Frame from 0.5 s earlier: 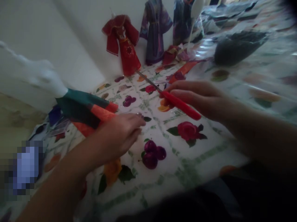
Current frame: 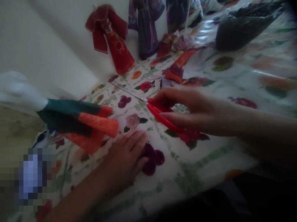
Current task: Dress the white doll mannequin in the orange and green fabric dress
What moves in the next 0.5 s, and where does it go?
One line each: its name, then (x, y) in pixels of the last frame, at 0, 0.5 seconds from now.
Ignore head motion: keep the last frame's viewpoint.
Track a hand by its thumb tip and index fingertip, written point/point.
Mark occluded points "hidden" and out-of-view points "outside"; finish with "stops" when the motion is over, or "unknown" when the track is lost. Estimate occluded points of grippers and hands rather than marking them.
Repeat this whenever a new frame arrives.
left hand: (145, 156)/(149, 136) (158, 180)/(151, 138)

